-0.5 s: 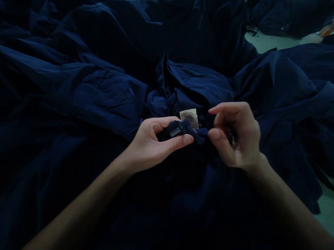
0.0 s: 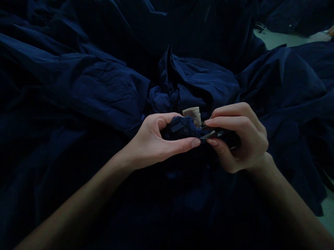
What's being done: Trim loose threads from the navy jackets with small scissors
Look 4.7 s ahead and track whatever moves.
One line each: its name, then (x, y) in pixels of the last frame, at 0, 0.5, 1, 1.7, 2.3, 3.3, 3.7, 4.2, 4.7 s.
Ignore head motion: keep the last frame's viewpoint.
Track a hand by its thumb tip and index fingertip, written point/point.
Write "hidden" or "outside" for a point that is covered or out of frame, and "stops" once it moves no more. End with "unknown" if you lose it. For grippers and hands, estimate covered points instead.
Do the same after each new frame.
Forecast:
small thread scissors: (218, 134) (206, 134) (211, 132) (226, 135) (263, 170) outside (298, 129) (259, 188) (268, 238)
navy zip jacket with white label: (188, 149) (186, 152) (187, 151) (186, 156) (185, 171) (183, 100) (181, 115) (179, 139) (182, 136)
left hand: (200, 150)/(193, 138) (199, 144)/(191, 139) (199, 143)/(192, 139) (202, 148)/(196, 143) (171, 158)/(177, 130) outside (24, 43)/(40, 17) outside unknown
right hand: (208, 140)/(205, 127) (201, 139)/(198, 135) (207, 133)/(204, 128) (199, 138)/(193, 127) (241, 178)/(231, 174) unknown

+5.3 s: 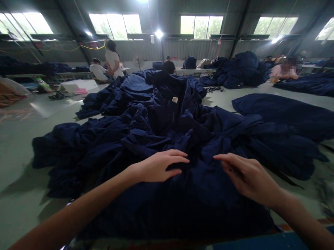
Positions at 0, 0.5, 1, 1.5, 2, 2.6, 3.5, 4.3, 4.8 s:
small thread scissors: (236, 171) (196, 135) (186, 153) (186, 147) (187, 149) (190, 149) (187, 156) (188, 162) (188, 160)
left hand: (180, 165)/(189, 159) (177, 139)/(178, 135) (173, 164)/(169, 166) (171, 166)/(165, 161) (172, 166)/(162, 164) (166, 154)/(163, 161) (181, 180)/(171, 181) (181, 169)/(178, 170) (183, 175)/(178, 170)
right hand: (227, 166)/(213, 159) (184, 136)/(187, 135) (175, 153)/(177, 160) (177, 147)/(183, 157) (178, 149)/(183, 159) (181, 149)/(183, 157) (174, 154)/(178, 157) (179, 157)/(175, 157) (178, 161)/(182, 165)

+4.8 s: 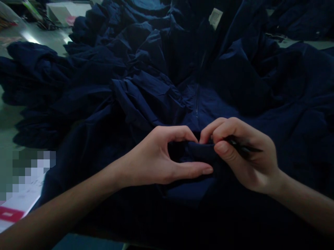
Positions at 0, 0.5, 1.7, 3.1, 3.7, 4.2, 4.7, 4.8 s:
small thread scissors: (243, 147) (245, 146) (247, 149) (237, 150) (228, 173) (235, 152) (254, 147) (257, 140)
left hand: (213, 172)/(200, 157) (212, 167)/(181, 167) (214, 177)/(199, 163) (206, 166)/(195, 161) (205, 164)/(193, 159) (201, 156)/(199, 152) (200, 155)/(205, 155) (200, 154)/(204, 154)
right hand: (211, 144)/(216, 152) (212, 132)/(221, 150) (205, 145)/(205, 142) (204, 145)/(208, 148) (199, 157)/(203, 158) (206, 144)/(212, 152) (216, 136)/(215, 134) (223, 140)/(215, 123)

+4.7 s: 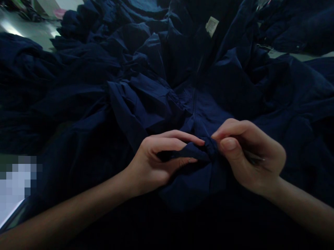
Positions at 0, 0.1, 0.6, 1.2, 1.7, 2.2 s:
small thread scissors: (253, 157) (257, 152) (214, 151) (213, 152) (207, 157) (216, 155)
left hand: (199, 163)/(204, 163) (198, 162)/(204, 162) (201, 171)/(195, 167) (199, 169)/(196, 169) (203, 173)/(199, 170) (205, 181)/(191, 172)
right hand: (216, 145)/(215, 143) (223, 150)/(215, 132) (210, 160)/(205, 146) (210, 157)/(205, 149) (208, 158)/(202, 161) (207, 164)/(201, 151)

